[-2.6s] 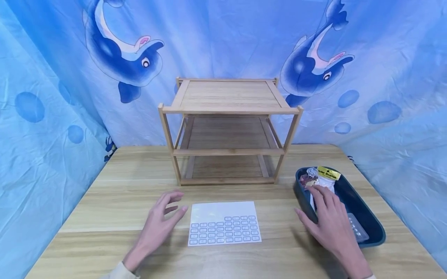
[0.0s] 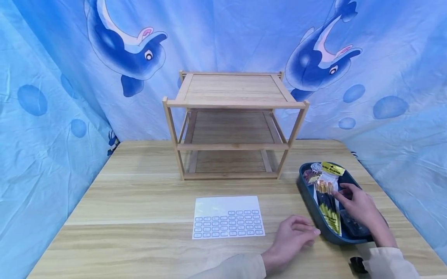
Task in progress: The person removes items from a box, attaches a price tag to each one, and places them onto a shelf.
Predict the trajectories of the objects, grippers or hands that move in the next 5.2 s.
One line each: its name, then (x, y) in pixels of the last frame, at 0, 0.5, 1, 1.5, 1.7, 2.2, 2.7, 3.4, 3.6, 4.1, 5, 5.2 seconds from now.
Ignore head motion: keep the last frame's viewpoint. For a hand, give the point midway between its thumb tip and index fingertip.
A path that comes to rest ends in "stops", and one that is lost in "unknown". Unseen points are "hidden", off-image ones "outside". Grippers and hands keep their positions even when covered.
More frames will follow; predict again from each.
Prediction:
yellow and clear pack of paintbrushes: (328, 198) (328, 198) (328, 198) (328, 198) (328, 198) (326, 198) (327, 197) (330, 196) (332, 193) (335, 192) (346, 179) (346, 176)
left hand: (314, 230) (323, 231) (327, 231) stops
right hand: (337, 189) (338, 189) (340, 188) (340, 192) (340, 194) (337, 199) (337, 198) (342, 192) (343, 191) (346, 189) (359, 177) (360, 175)

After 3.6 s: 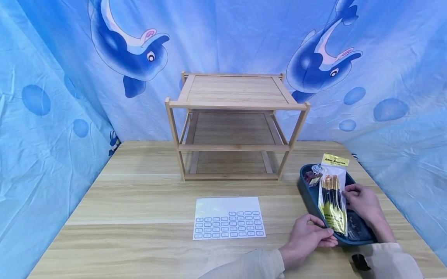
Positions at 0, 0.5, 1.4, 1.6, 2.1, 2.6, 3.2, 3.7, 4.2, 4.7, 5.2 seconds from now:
yellow and clear pack of paintbrushes: (332, 195) (335, 193) (347, 179) (347, 176) (337, 177) (314, 184) (300, 198) (290, 202) (288, 206) (284, 209) (283, 212)
left hand: (328, 231) (328, 232) (326, 230) (326, 230) (317, 237) (268, 223) (224, 201) (201, 193) (192, 193) stops
right hand: (343, 193) (347, 191) (359, 178) (360, 176) (349, 176) (326, 182) (310, 190) (299, 198) (294, 200) (289, 203) (287, 206)

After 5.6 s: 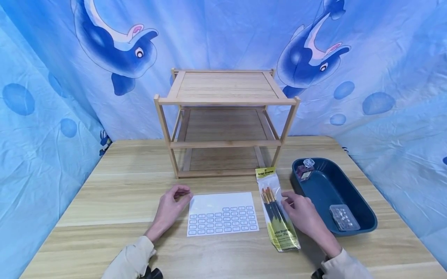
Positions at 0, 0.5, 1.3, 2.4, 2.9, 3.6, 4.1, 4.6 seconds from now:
left hand: (186, 194) (186, 195) (185, 196) (188, 199) (188, 200) (187, 197) (187, 196) (200, 200)
right hand: (279, 201) (280, 201) (260, 203) (246, 197) (245, 199) (247, 196) stops

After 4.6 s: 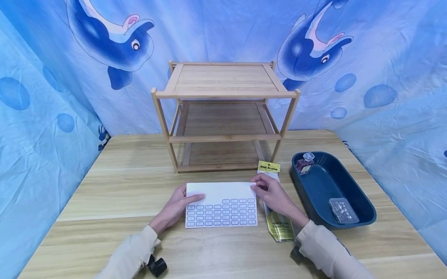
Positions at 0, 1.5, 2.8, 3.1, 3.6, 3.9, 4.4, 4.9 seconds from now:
left hand: (199, 195) (209, 191) (216, 201) stops
right hand: (248, 188) (246, 189) (246, 186) (237, 194) (224, 207) (221, 209) (220, 209) (219, 212)

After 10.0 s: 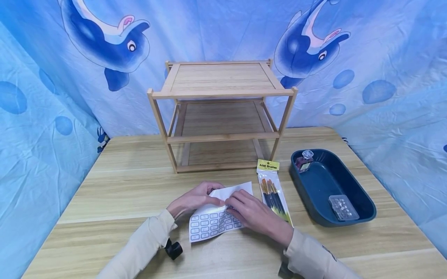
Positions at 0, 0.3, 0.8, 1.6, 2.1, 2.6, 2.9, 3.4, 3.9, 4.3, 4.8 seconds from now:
right hand: (222, 211) (223, 211) (225, 211) (227, 212) (227, 211) (226, 212) (225, 213) (229, 212) (229, 211) (231, 209) (235, 206)

